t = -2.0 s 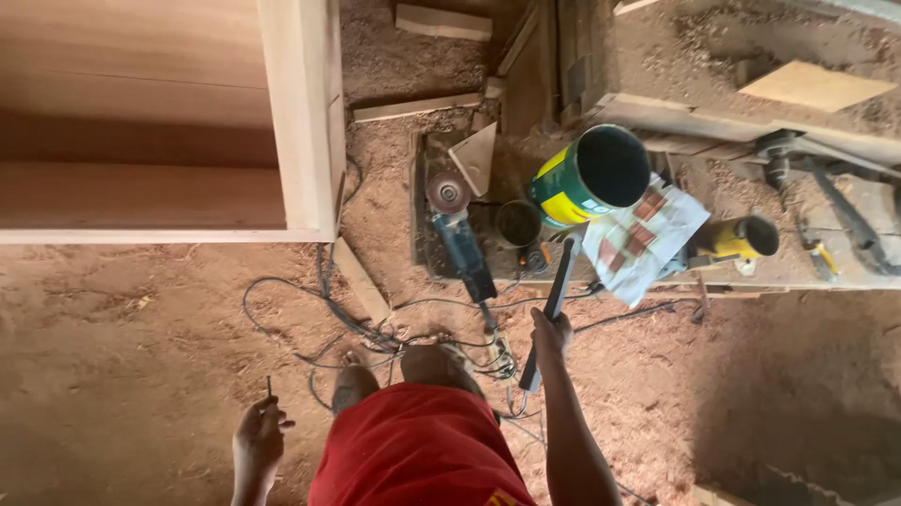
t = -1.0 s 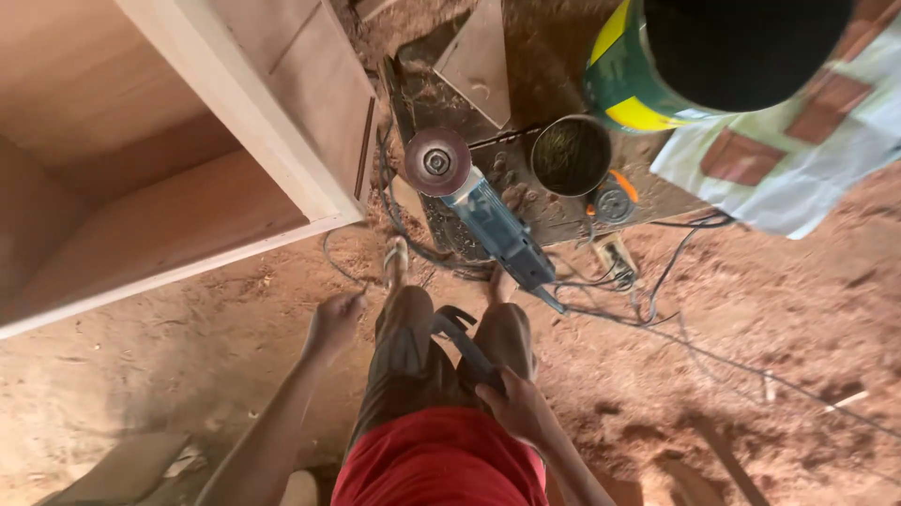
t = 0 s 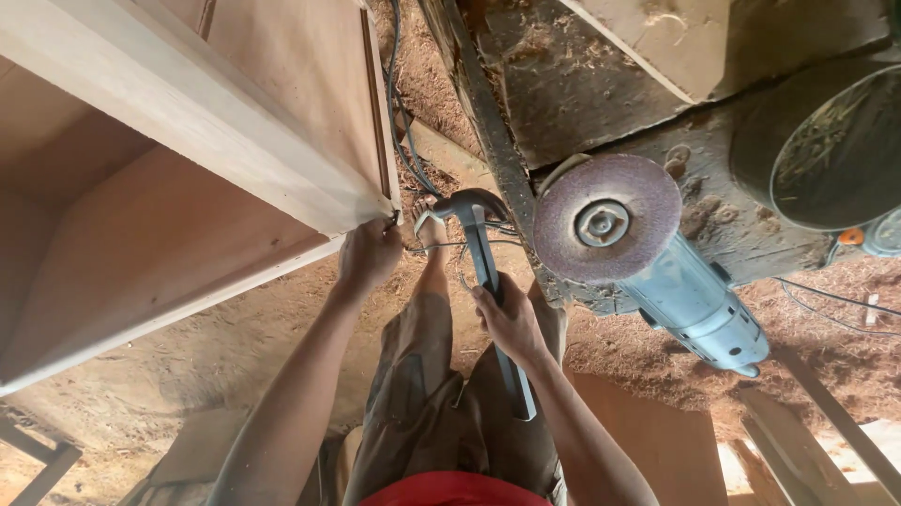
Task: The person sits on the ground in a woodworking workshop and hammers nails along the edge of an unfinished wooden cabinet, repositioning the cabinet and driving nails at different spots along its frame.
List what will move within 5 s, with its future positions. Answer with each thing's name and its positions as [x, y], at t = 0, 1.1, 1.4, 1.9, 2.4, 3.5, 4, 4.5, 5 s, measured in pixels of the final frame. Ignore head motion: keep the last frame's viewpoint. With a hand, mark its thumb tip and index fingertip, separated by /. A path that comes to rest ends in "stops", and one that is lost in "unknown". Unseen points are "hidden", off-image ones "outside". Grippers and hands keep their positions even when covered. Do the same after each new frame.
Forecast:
black claw hammer: [491, 292] [501, 299] [487, 276] [502, 312] [514, 352] [489, 285] [475, 281] [495, 297] [486, 284]
left hand: [391, 227]/[392, 243] [400, 230]/[410, 246] [398, 231]/[407, 246] [435, 246]/[441, 282] [395, 233]/[395, 249] [393, 229]/[395, 243] [395, 229]/[398, 240] [404, 233]/[408, 242] [401, 230]/[406, 238]
right hand: [474, 289]/[478, 291] [504, 250]/[488, 256] [475, 260]/[469, 273] [498, 270]/[483, 285] [501, 304]/[497, 325] [476, 273]/[477, 283] [463, 268]/[461, 278] [493, 267]/[486, 280] [478, 263]/[472, 274]

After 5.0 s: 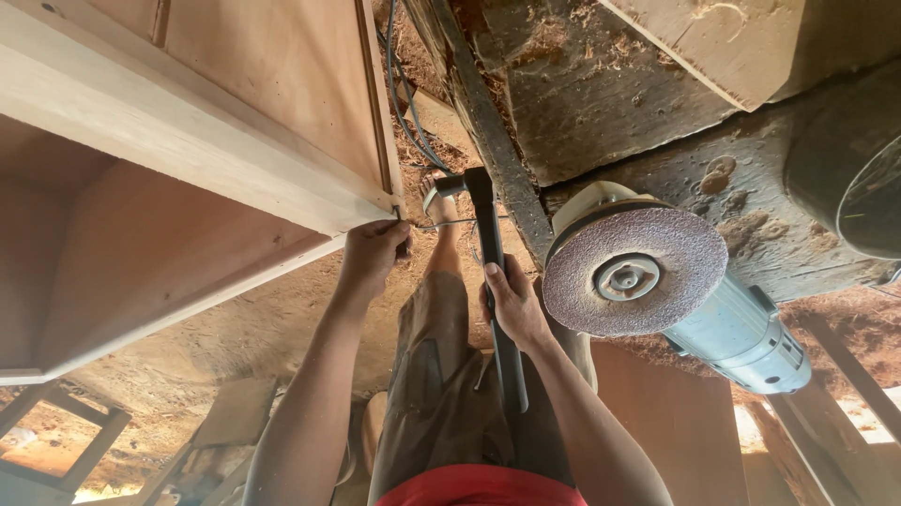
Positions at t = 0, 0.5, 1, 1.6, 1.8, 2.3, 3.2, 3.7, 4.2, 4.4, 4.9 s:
black claw hammer: [497, 281] [498, 273] [491, 276] [510, 341] [503, 305] [507, 295] [467, 281] [494, 296] [499, 276] [500, 276] [492, 270]
metal nail: [397, 214] [396, 214] [394, 216] [385, 221] [380, 209] [379, 209] [381, 207] [417, 218] [382, 207] stops
left hand: [407, 224]/[412, 232] [404, 224]/[410, 229] [403, 226]/[408, 230] [389, 232]/[389, 255] [386, 221]/[387, 242] [383, 219]/[390, 219] [387, 219]/[393, 238] [419, 230]/[425, 238] [391, 214]/[397, 233] [388, 211]/[398, 223] [389, 215]/[396, 233]
right hand: [489, 261]/[482, 269] [486, 257]/[479, 267] [498, 244]/[486, 269] [494, 286]/[491, 315] [493, 275]/[492, 310] [497, 269]/[498, 284] [475, 253]/[466, 257] [510, 227]/[494, 219] [495, 250]/[487, 257] [497, 250]/[488, 256] [481, 251]/[479, 261]

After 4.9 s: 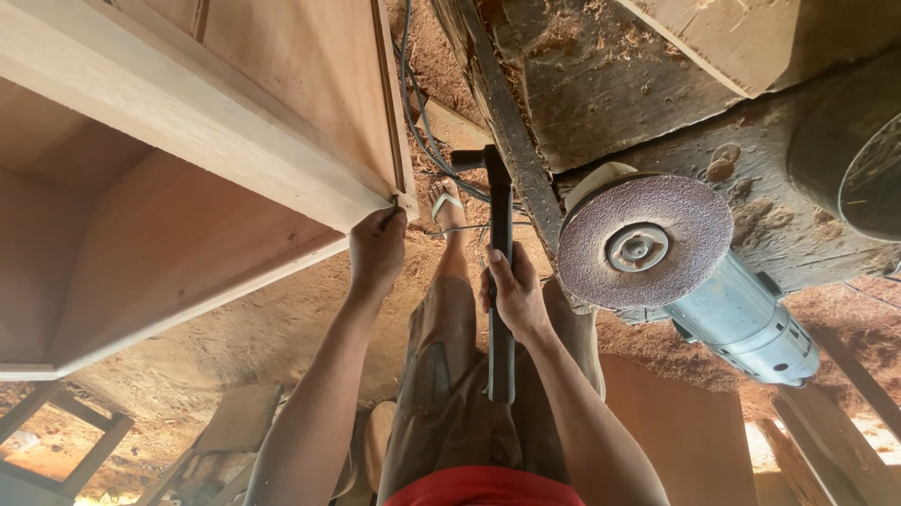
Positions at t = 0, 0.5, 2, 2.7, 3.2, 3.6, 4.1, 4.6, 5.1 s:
black claw hammer: [501, 267] [506, 262] [500, 351] [486, 325] [472, 280] [460, 289] [428, 334] [374, 380] [386, 231]
metal nail: [396, 204] [395, 206] hidden hidden hidden hidden [193, 145] [211, 195] [192, 152]
left hand: [402, 213]/[408, 230] [402, 215]/[405, 234] [156, 102]/[178, 90] [159, 126]/[159, 91] [154, 128]/[156, 99] [164, 129]/[165, 102] [193, 141]/[217, 168] [213, 213]/[238, 225] [191, 178]/[218, 195]
right hand: [491, 248]/[489, 259] [489, 248]/[485, 257] [490, 319]/[489, 326] [474, 291]/[473, 298] [455, 258]/[457, 267] [444, 264]/[444, 275] [414, 313]/[424, 295] [345, 353]/[365, 355] [332, 223]/[369, 231]

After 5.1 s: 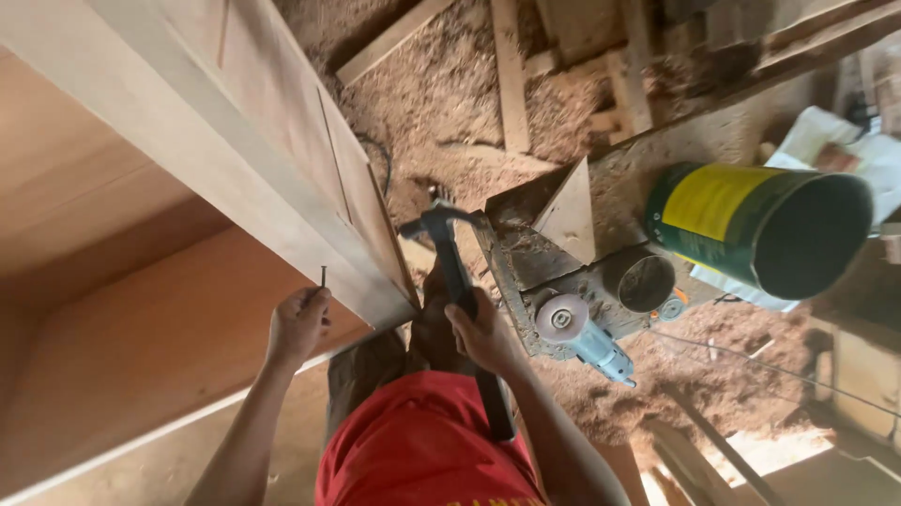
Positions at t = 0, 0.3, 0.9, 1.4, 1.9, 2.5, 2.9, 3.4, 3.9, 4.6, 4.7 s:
black claw hammer: [467, 312] [471, 283] [478, 276] [459, 298] [453, 292] [454, 267] [447, 279] [463, 275] [444, 283] [455, 282] [455, 283]
metal nail: [324, 277] [360, 263] [321, 249] [352, 253] [340, 239] stops
left hand: [325, 291]/[331, 301] [363, 275]/[366, 288] [326, 266]/[325, 266] [355, 267]/[358, 273] [344, 246]/[348, 255] [351, 249]/[358, 254] stops
right hand: [447, 309]/[455, 313] [453, 282]/[457, 283] [462, 279]/[465, 277] [443, 298]/[444, 291] [439, 293]/[441, 280] [439, 265]/[436, 265] [435, 269]/[427, 277] [448, 261]/[443, 246] [430, 275]/[429, 287] [444, 273]/[439, 281] [445, 272]/[439, 280]

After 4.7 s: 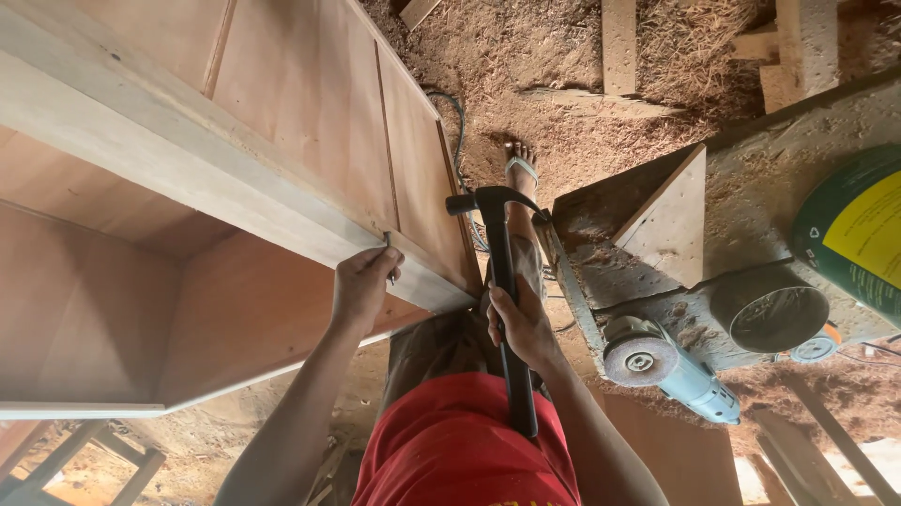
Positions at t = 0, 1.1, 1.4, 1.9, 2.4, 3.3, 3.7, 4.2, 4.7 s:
black claw hammer: [507, 298] [476, 305] [518, 286] [511, 298] [501, 293] [485, 295] [484, 304] [523, 310] [516, 355]
metal nail: [387, 242] [391, 240] [406, 250] [386, 245] [386, 242] [382, 240] [380, 242] hidden hidden
left hand: [393, 251]/[403, 258] [392, 251]/[402, 250] [406, 260]/[416, 266] [390, 255]/[398, 259] [390, 249]/[398, 269] [385, 250]/[396, 261] [387, 250]/[396, 257] [413, 311]/[401, 302] [429, 276]/[431, 259]
right hand: [494, 287]/[490, 291] [495, 272]/[488, 284] [506, 278]/[496, 280] [500, 290]/[495, 293] [489, 286]/[485, 286] [468, 289]/[473, 298] [469, 299]/[468, 303] [505, 300]/[507, 304] [493, 333]/[498, 335]

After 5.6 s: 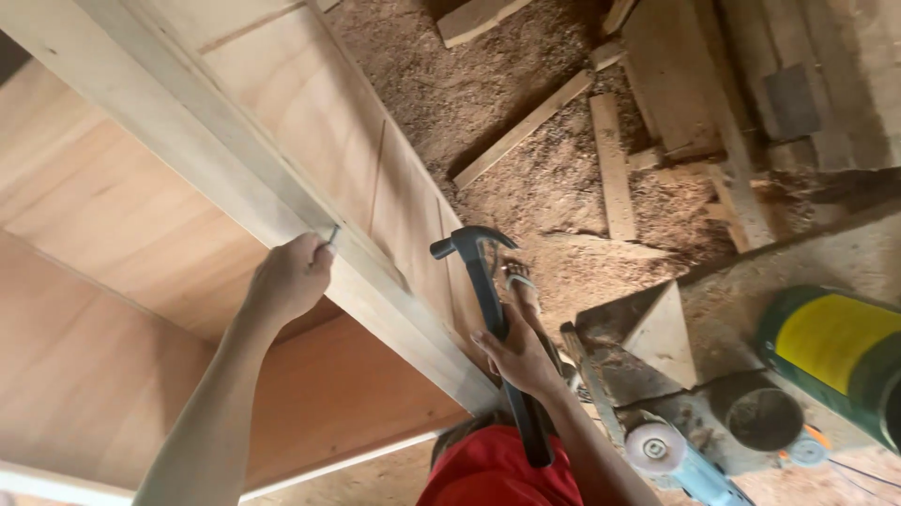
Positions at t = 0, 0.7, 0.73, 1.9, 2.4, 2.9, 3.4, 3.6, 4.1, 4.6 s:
black claw hammer: [498, 335] [467, 311] [467, 311] [436, 298] [449, 290] [508, 326] [508, 329] [488, 301] [429, 216] [427, 211]
metal nail: [332, 236] [338, 226] [338, 226] [333, 232] [332, 230] [366, 250] [330, 251] [197, 173] [108, 66] [160, 59]
left hand: [330, 246]/[321, 256] [333, 237]/[318, 257] [333, 237]/[317, 257] [330, 236]/[321, 248] [328, 235]/[318, 247] [345, 250]/[341, 238] [308, 269]/[318, 259] [196, 203]/[188, 192] [114, 77]/[105, 59] [154, 63]/[159, 57]
right hand: [474, 330]/[483, 318] [442, 317]/[454, 303] [440, 315]/[453, 301] [424, 298]/[422, 303] [433, 294]/[436, 295] [499, 301]/[498, 308] [489, 317]/[502, 301] [470, 288]/[479, 263] [411, 217]/[415, 180] [408, 210]/[416, 182]

